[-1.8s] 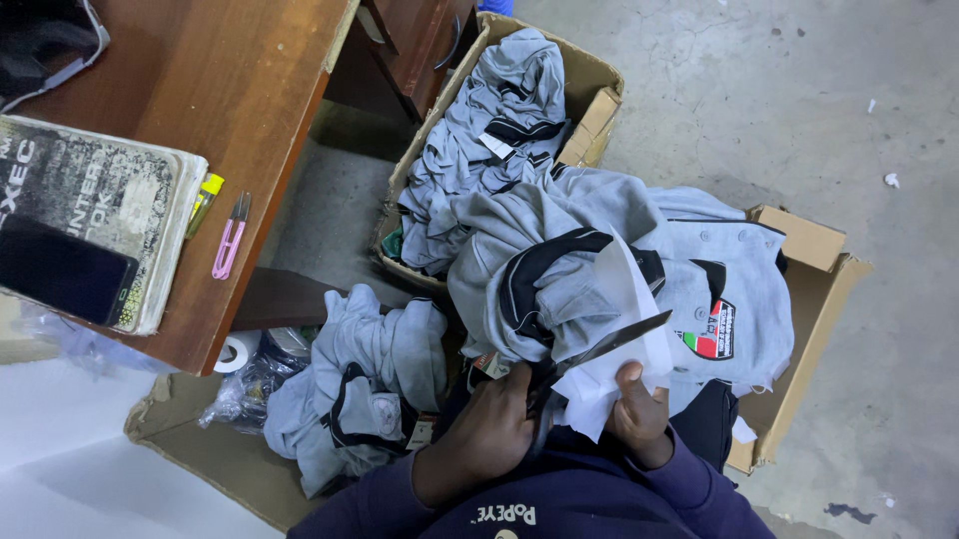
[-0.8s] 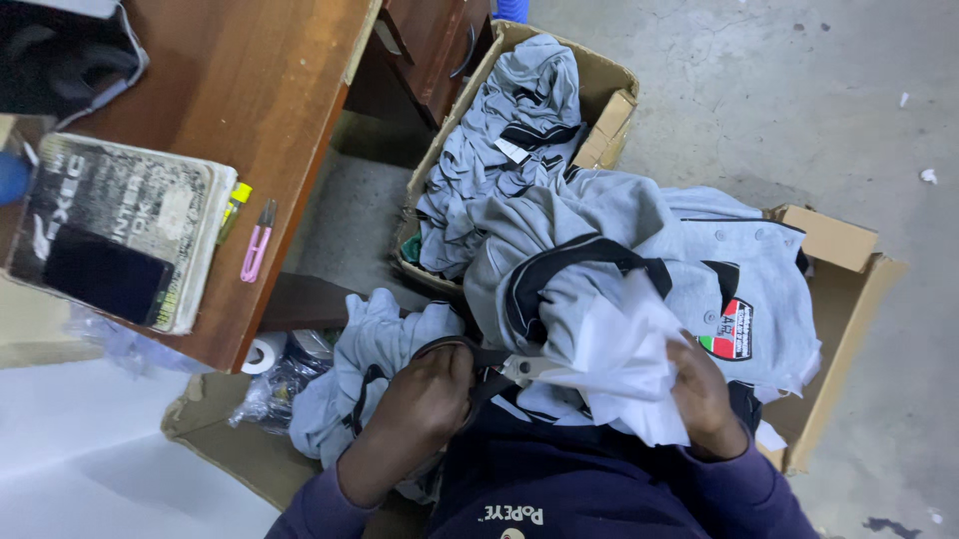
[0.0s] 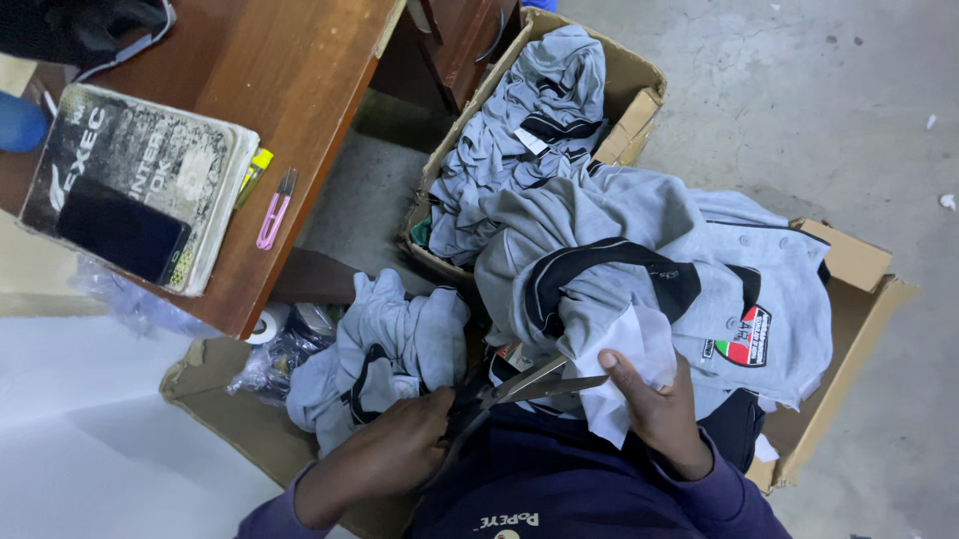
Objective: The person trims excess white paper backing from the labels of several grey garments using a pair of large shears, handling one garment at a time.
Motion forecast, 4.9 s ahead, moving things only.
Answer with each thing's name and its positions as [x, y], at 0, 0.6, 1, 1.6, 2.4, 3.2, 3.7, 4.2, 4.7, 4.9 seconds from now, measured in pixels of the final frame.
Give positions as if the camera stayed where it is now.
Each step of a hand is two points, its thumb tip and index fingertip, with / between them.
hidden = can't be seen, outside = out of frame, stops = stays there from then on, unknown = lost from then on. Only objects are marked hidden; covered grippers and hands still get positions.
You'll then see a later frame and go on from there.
large black-handled shears: [491, 397] [502, 392] [519, 378] [518, 279] [227, 388] [442, 286] [559, 290] [606, 278] [527, 235] [644, 288]
grey polo shirt with black collar: [581, 269] [567, 271] [562, 272] [575, 284] [396, 356] [465, 333] stops
white backing paper piece: [626, 364] [595, 380] [595, 382] [613, 390] [860, 377] hidden hidden hidden hidden hidden
left hand: [436, 453]/[449, 435] [447, 453]/[455, 432] [465, 431]/[469, 414] [532, 340]/[506, 312] [254, 432]/[256, 404] [446, 338]/[445, 324] [572, 360]/[570, 341] [653, 379]/[659, 354] [637, 308]/[628, 261] [670, 373]/[676, 347]
right hand: [608, 363]/[609, 354] [581, 383]/[603, 333] [574, 386]/[595, 357] [592, 397]/[584, 368] [881, 389]/[874, 369] [838, 390]/[823, 394] [813, 306]/[814, 315] [794, 321]/[774, 314] [830, 317]/[804, 302] [828, 321]/[801, 304]

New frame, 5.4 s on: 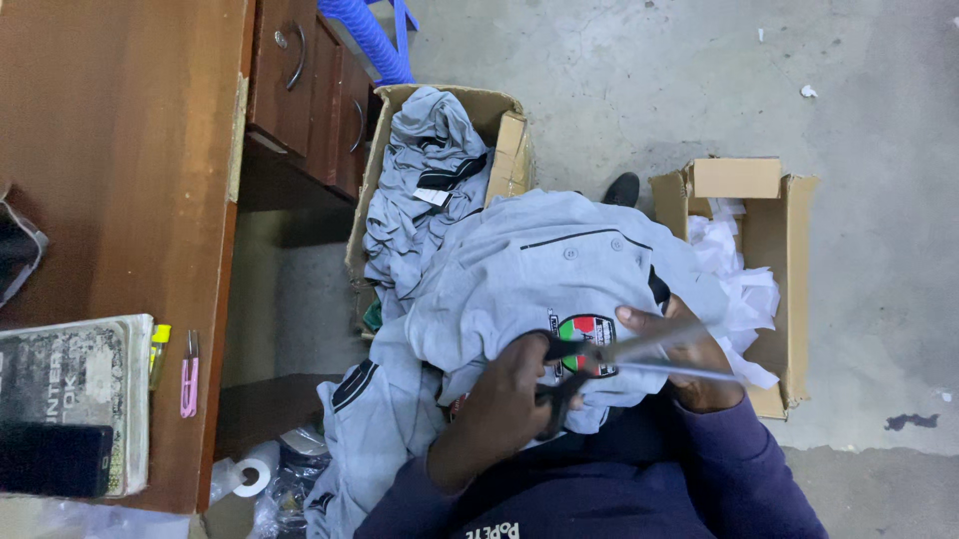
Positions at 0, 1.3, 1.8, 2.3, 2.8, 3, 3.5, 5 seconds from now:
large black-handled shears: [596, 356] [586, 435] stops
pink thread snips: [190, 376] [229, 371] [590, 320] [570, 322] [586, 357] [578, 350] [560, 344] [563, 347]
grey polo shirt with black collar: [547, 292] [501, 316] [558, 281] [577, 273] [570, 270] [569, 270] [554, 280] [552, 282]
left hand: [565, 395]/[552, 374] [233, 390]/[235, 384] [559, 334]/[585, 322] [587, 349]/[591, 326] [596, 358]/[597, 356] [591, 356]/[589, 352] [558, 365]/[565, 327] [576, 360]/[576, 330]
right hand: [624, 324]/[615, 280] [604, 336]/[595, 287] [598, 336]/[591, 316] [595, 331]/[596, 315] [592, 332]/[609, 321] [597, 332]/[599, 321] [610, 336]/[591, 299] [608, 329]/[596, 308]

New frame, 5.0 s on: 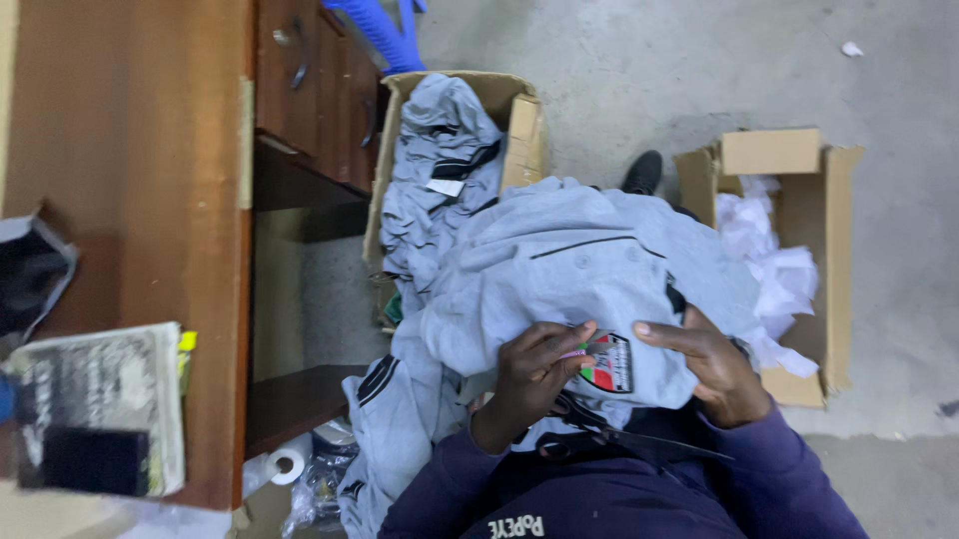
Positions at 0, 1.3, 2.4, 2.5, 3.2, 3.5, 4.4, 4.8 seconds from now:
pink thread snips: [578, 352] [199, 426] stops
grey polo shirt with black collar: [562, 292] [516, 316] [539, 294] [541, 292] [536, 332] [517, 305] [516, 298] [515, 307]
white backing paper piece: hidden [560, 386] [548, 309] [544, 292] [563, 275] [601, 262] [626, 273] [620, 300]
left hand: [593, 364]/[592, 333] [552, 428]/[547, 424] [470, 367]/[465, 366] [476, 343]/[461, 335] [517, 311]/[473, 297] [558, 333]/[549, 347] [624, 395]/[618, 397] [619, 420]/[609, 421]
right hand: [626, 332]/[613, 308] [596, 432]/[576, 416] [675, 294]/[657, 290] [655, 291]/[645, 258] [616, 262]/[610, 256] [661, 244]/[656, 236] [600, 339]/[609, 335] [628, 227]/[639, 260]

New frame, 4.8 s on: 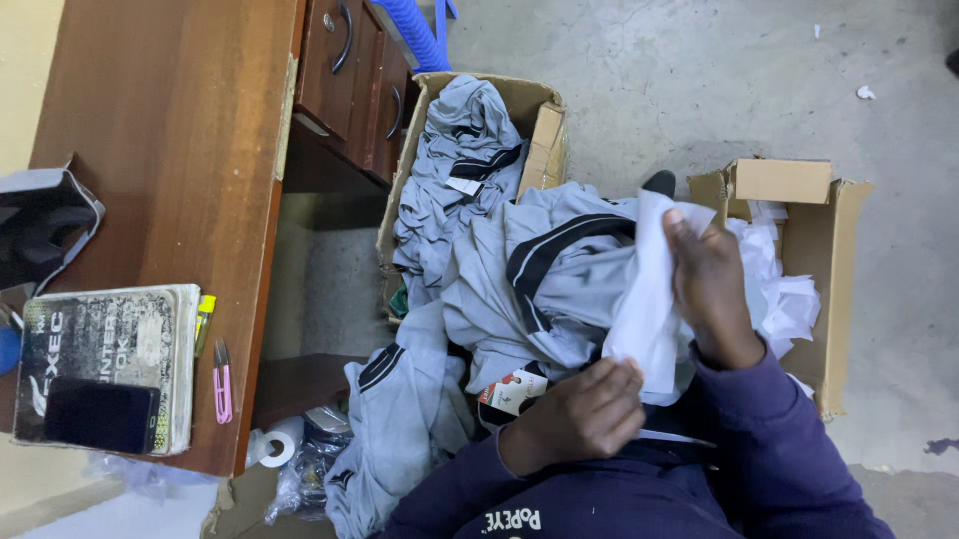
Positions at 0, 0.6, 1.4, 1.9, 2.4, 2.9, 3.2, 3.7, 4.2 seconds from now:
large black-handled shears: [644, 434] [644, 434] [599, 424] [546, 430] [535, 454] [573, 403] [582, 373] [589, 334] [572, 333]
white backing paper piece: [652, 292] [652, 298] [652, 288] [662, 280] [657, 273] [656, 281] [650, 284] [652, 286] [644, 295]
left hand: [646, 405]/[633, 408] [668, 428]/[648, 438] [571, 442]/[572, 408] [516, 472]/[525, 454] [528, 500]/[532, 482] [577, 470]/[572, 452] [589, 447]/[590, 427] [602, 427]/[595, 396] [602, 424]/[603, 408]
right hand: [663, 225]/[671, 257] [642, 276]/[638, 287] [646, 315]/[631, 314] [657, 291]/[641, 289] [655, 284]/[667, 317] [651, 318]/[648, 327] [641, 337]/[649, 357] [639, 352]/[644, 358] [630, 364]/[649, 389]

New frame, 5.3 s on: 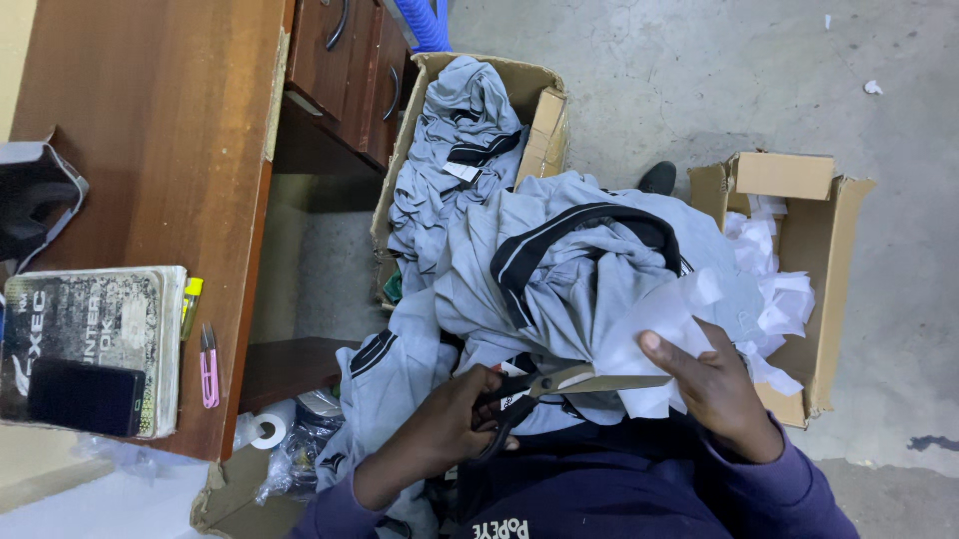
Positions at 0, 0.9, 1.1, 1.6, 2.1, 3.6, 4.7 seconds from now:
large black-handled shears: [545, 385] [546, 390] [554, 390] [573, 380] [558, 294] [566, 299] [499, 314]
grey polo shirt with black collar: [562, 284] [561, 283] [556, 283] [560, 283] [544, 272] [510, 283] [539, 270]
white backing paper piece: [652, 337] [655, 347] [652, 359] [642, 376] [662, 345] [592, 298] [612, 283]
left hand: [516, 453]/[502, 401] [515, 455]/[508, 431] [520, 454]/[513, 421] [536, 441]/[534, 408] [545, 351]/[538, 330] [578, 374]/[544, 329] [535, 382]/[493, 334]
right hand: [650, 355]/[642, 342] [642, 374]/[638, 357] [640, 380]/[638, 361] [625, 401]/[622, 400] [682, 383]/[650, 350] [592, 318]/[593, 301] [627, 302]/[610, 294]

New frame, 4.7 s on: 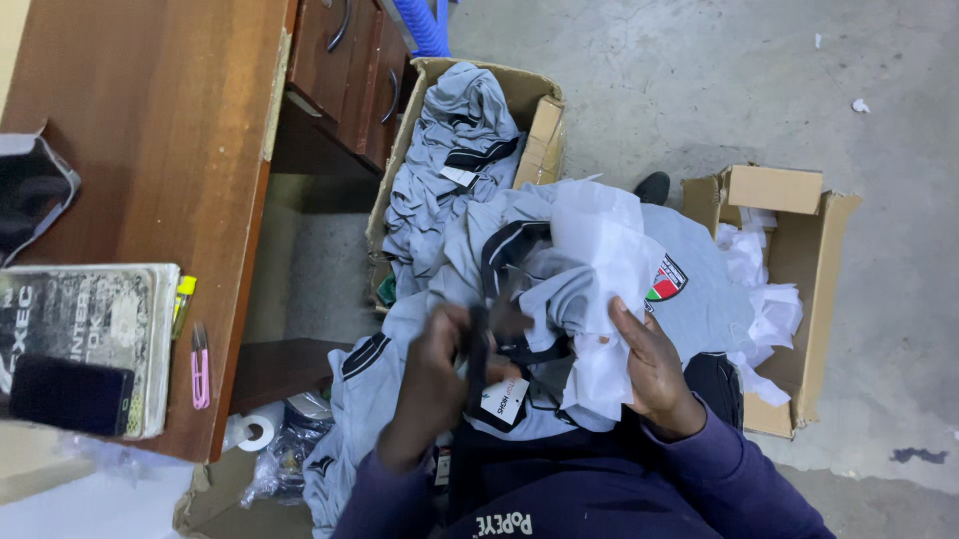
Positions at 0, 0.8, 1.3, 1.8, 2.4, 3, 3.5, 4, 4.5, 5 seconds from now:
large black-handled shears: [491, 319] [528, 399] [551, 376] [548, 375] [525, 388] [487, 432] [497, 434] [516, 412] [505, 288] [261, 345]
grey polo shirt with black collar: [532, 277] [511, 300] [504, 295] [503, 292] [511, 296] [506, 300] [499, 305] [502, 304] [520, 307] [429, 351]
white backing paper piece: [604, 292] [598, 278] [603, 287] [609, 302] [608, 340] [587, 382] [560, 413] [559, 431] [626, 385] [703, 366]
left hand: [525, 387]/[485, 338] [515, 470]/[503, 437] [545, 444]/[526, 406] [548, 440]/[528, 394] [495, 445]/[482, 423] [451, 487]/[447, 461] [481, 505]/[467, 464] [497, 467]/[483, 442] [535, 350]/[488, 298] [343, 402]/[328, 366]
right hand: [618, 311]/[601, 302] [594, 330]/[592, 361] [586, 361]/[575, 379] [579, 378]/[566, 363] [619, 369]/[616, 341] [578, 371]/[570, 350] [560, 398]/[568, 406] [558, 407]/[554, 393] [614, 374]/[609, 355] [699, 350]/[694, 332]

